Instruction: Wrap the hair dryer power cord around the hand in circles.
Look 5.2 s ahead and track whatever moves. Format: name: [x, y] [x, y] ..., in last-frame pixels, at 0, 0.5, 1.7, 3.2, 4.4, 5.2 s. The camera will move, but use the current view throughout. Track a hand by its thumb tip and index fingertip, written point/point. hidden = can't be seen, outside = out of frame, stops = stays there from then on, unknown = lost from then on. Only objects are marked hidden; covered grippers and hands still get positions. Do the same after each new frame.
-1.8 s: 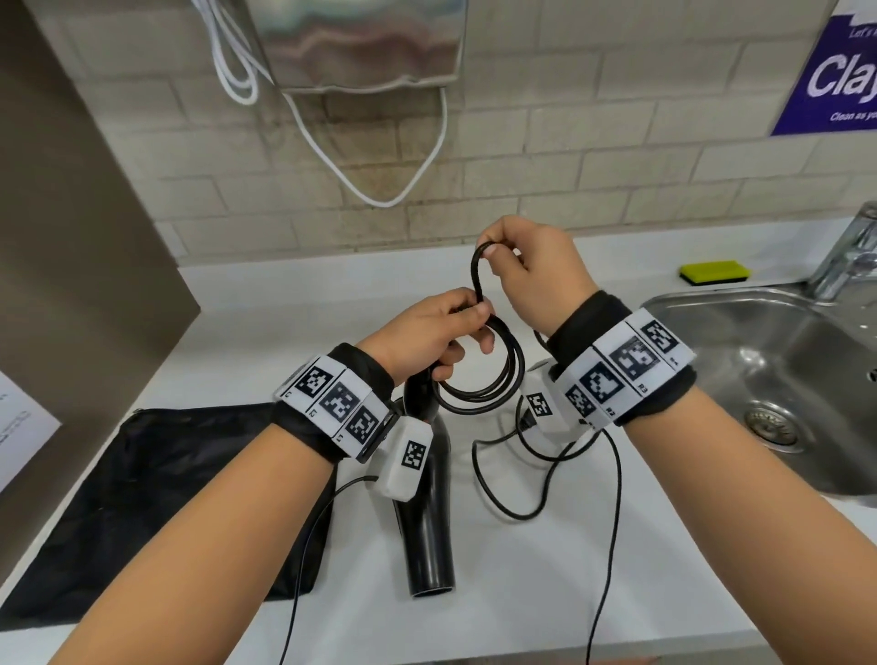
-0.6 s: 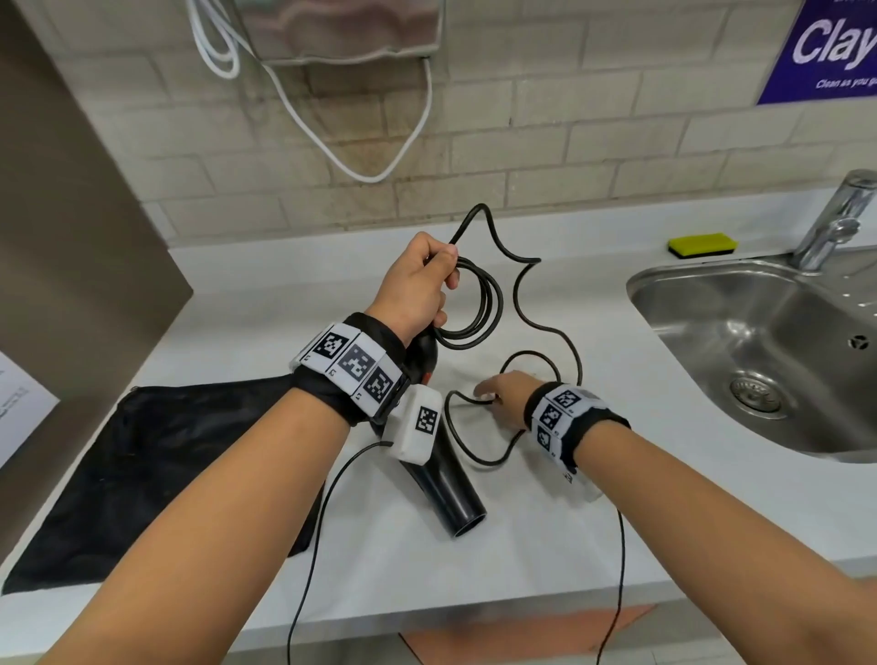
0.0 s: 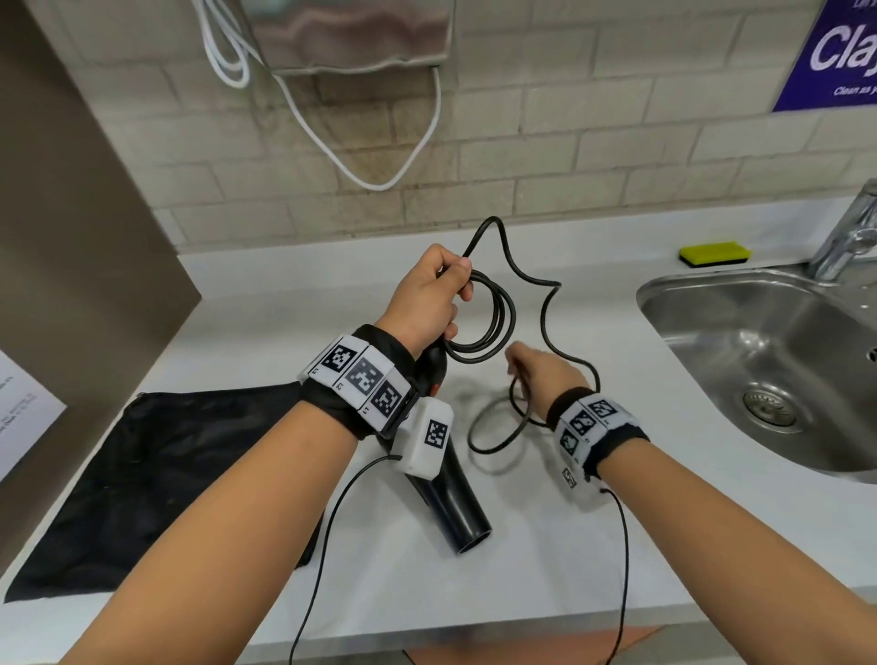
black hair dryer with power cord: [430, 377] [432, 373] [428, 374] [423, 380] [398, 387] [408, 382]
left hand: [462, 262]/[464, 276] [465, 261]/[463, 274] [469, 266]/[481, 267] [453, 259]/[469, 264] [398, 262]/[413, 267] [416, 254]/[428, 259]
right hand: [522, 372]/[508, 370] [546, 285]/[530, 282] [476, 307]/[463, 267] [482, 336]/[496, 308] [534, 384]/[532, 411] [491, 340]/[493, 310]

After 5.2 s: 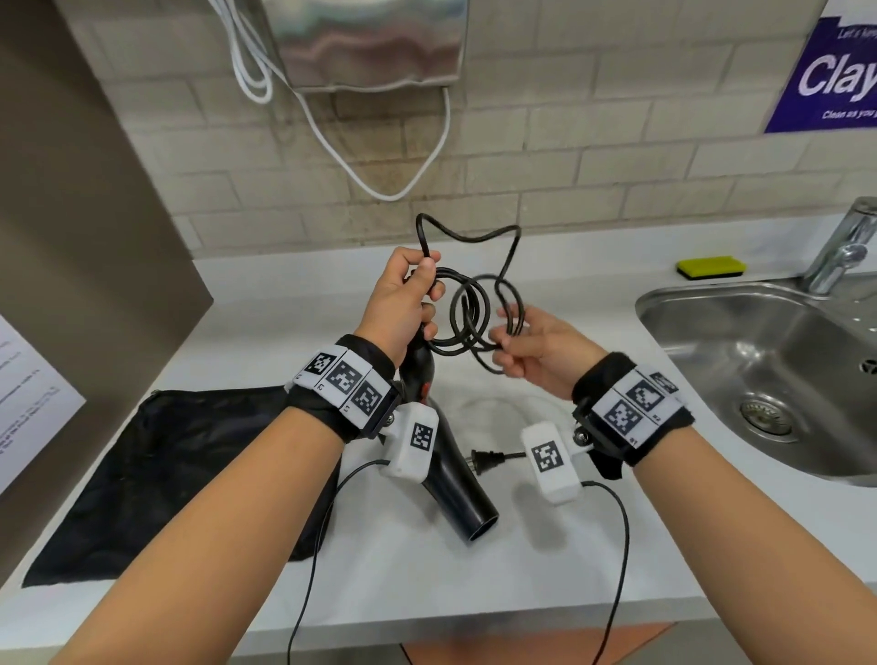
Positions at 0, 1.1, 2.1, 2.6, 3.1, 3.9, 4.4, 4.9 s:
left hand: [428, 258]/[439, 262] [443, 259]/[453, 260] [449, 261]/[461, 269] [418, 252]/[435, 258] [423, 255]/[443, 260] [435, 258]/[455, 269] [438, 261]/[458, 270] [445, 262]/[464, 268]
right hand: [497, 340]/[500, 312] [463, 329]/[451, 269] [444, 338]/[520, 252] [524, 303]/[514, 298] [499, 343]/[478, 302] [509, 326]/[501, 334] [532, 331]/[506, 315] [483, 352]/[494, 363]

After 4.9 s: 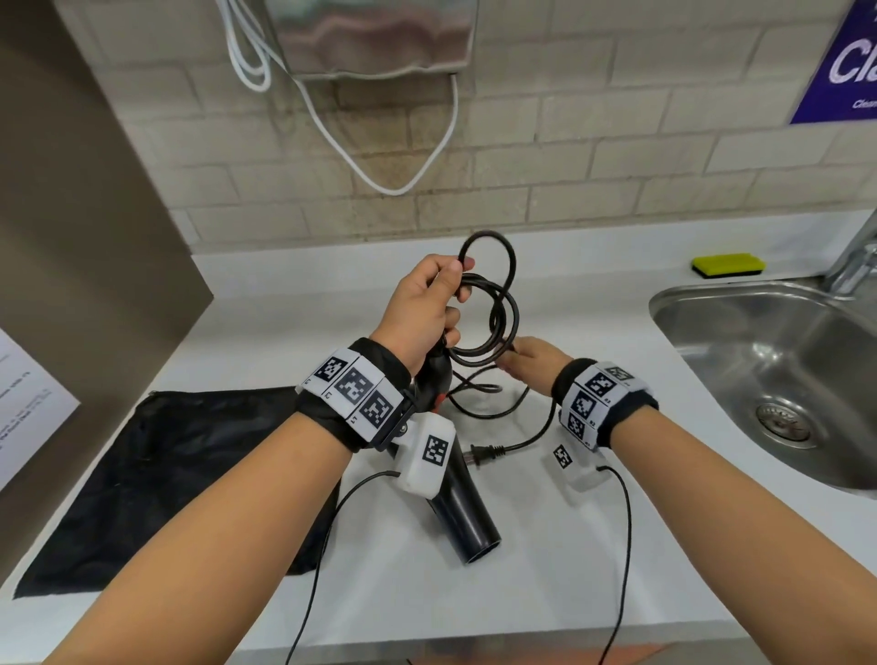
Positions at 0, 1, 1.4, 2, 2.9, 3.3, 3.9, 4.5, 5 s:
black hair dryer with power cord: [433, 387] [431, 387] [428, 387] [421, 388] [432, 388] [447, 386] [455, 379] stops
left hand: [454, 264]/[474, 270] [449, 261]/[470, 279] [469, 282]/[470, 289] [457, 291]/[467, 282] [463, 275]/[482, 279] [485, 276]/[493, 286] [494, 276]/[502, 285] [487, 274]/[493, 282] [496, 273]/[497, 280]
right hand: [491, 356]/[503, 368] [460, 307]/[475, 305] [455, 318]/[471, 278] [500, 278]/[509, 289] [511, 259]/[517, 272] [538, 286]/[553, 277] [506, 495]/[525, 460] [548, 353]/[551, 386] [527, 337]/[537, 351]

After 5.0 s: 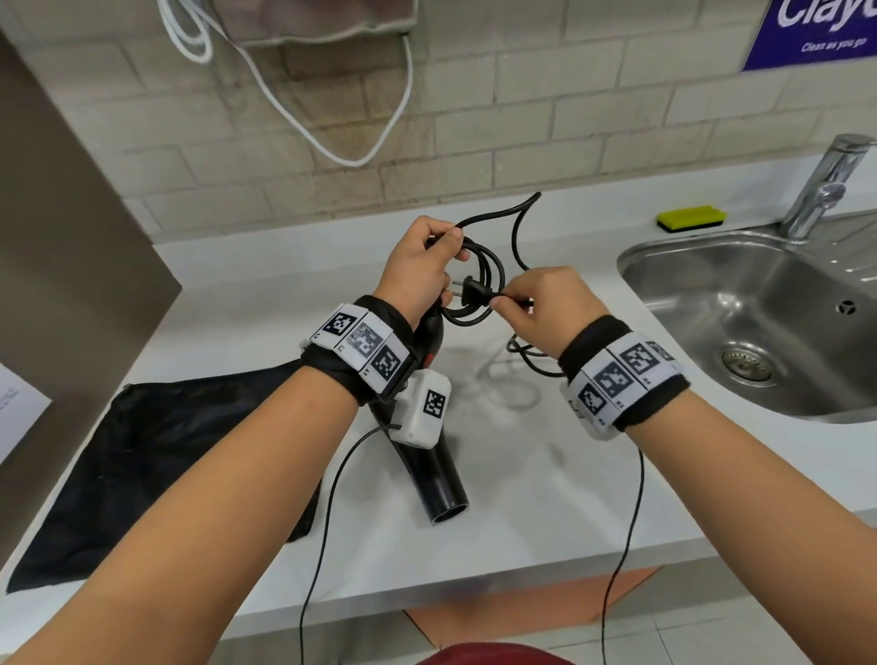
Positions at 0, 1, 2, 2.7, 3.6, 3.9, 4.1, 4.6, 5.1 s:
black hair dryer with power cord: [428, 347] [425, 357] [412, 355] [412, 357] [391, 355] [400, 358] stops
left hand: [456, 233]/[457, 240] [454, 241]/[458, 243] [436, 235]/[439, 240] [435, 237]/[445, 242] [397, 233]/[404, 239] [414, 233]/[423, 240] stops
right hand: [491, 294]/[503, 308] [487, 279]/[482, 287] [451, 277]/[465, 294] [464, 313]/[442, 313] [469, 307]/[454, 278] [448, 331]/[433, 334] [502, 305]/[490, 311] [542, 326]/[544, 310] [449, 310]/[432, 312]

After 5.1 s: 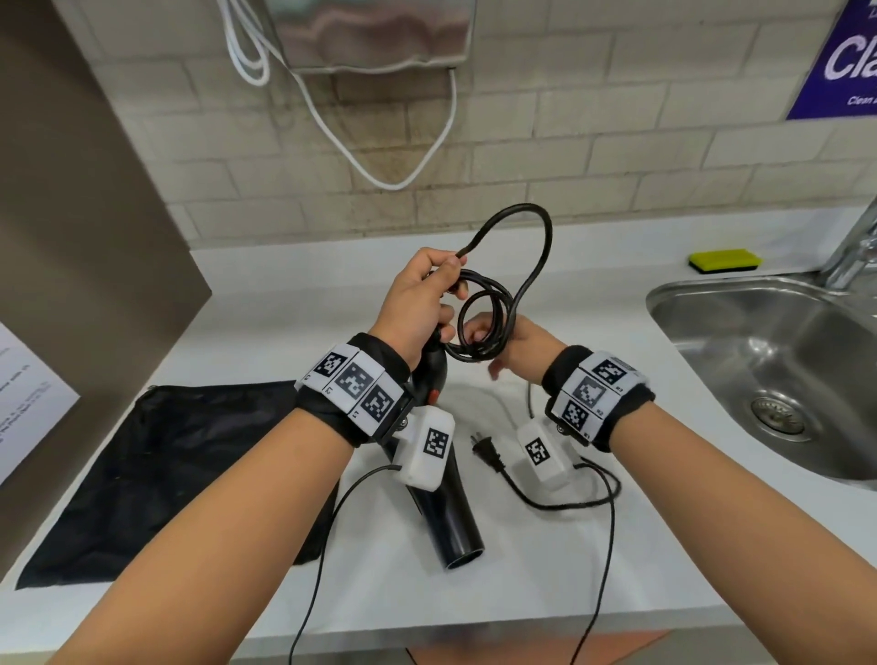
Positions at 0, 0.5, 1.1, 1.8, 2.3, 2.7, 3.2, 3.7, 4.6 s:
black hair dryer with power cord: [430, 381] [428, 384] [430, 381] [437, 388] [429, 382] [434, 383] [427, 379] [429, 384] [450, 383]
left hand: [451, 263]/[461, 269] [445, 265]/[456, 270] [448, 260]/[456, 267] [459, 259]/[466, 282] [452, 254]/[458, 277] [458, 258]/[465, 281] [461, 269]/[463, 273] [473, 281]/[482, 268] [492, 272]/[498, 275]
right hand: [479, 340]/[463, 341] [536, 352]/[528, 352] [439, 360]/[425, 320] [517, 363]/[514, 371] [492, 250]/[474, 256] [455, 297]/[477, 281] [477, 279]/[475, 337] [494, 246]/[500, 270] [520, 272]/[516, 240]

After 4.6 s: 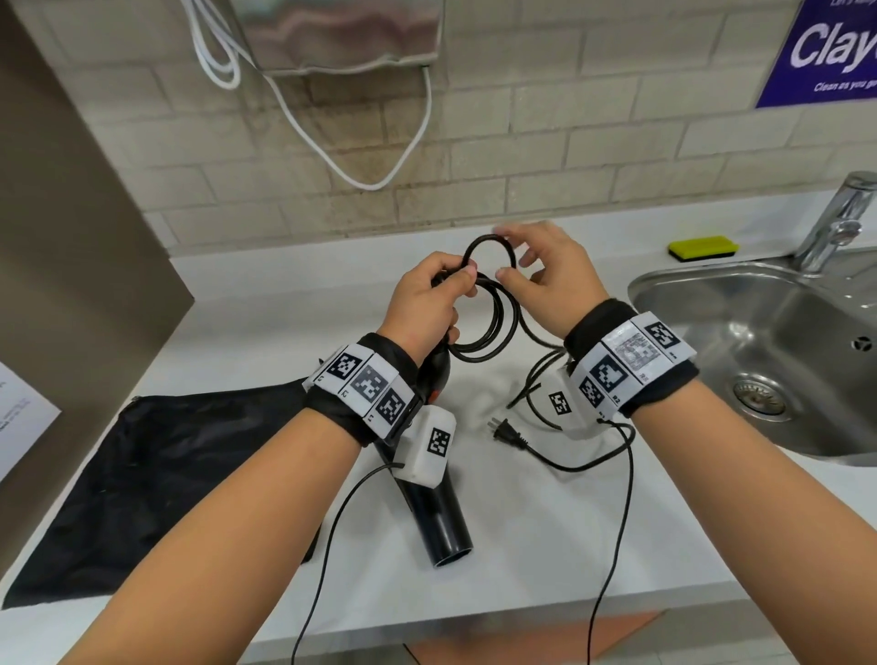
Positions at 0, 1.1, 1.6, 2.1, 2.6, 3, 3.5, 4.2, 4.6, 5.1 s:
black hair dryer with power cord: [433, 380] [435, 374] [443, 373] [436, 380] [420, 371] [427, 372] [418, 360] [404, 370] [389, 368] [387, 374]
left hand: [469, 268]/[475, 272] [469, 267]/[474, 272] [483, 268]/[486, 268] [482, 278]/[487, 272] [456, 262]/[460, 256] [469, 272]/[473, 264] [439, 245]/[444, 240] [440, 266]/[451, 260] [411, 259]/[419, 236] [407, 262]/[421, 251]
right hand: [497, 268]/[492, 236] [512, 372]/[517, 384] [487, 314]/[500, 315] [473, 322]/[461, 284] [496, 336]/[499, 306] [469, 308]/[503, 304] [470, 319]/[474, 327] [450, 322]/[427, 325] [538, 316]/[529, 324] [469, 325]/[453, 318]

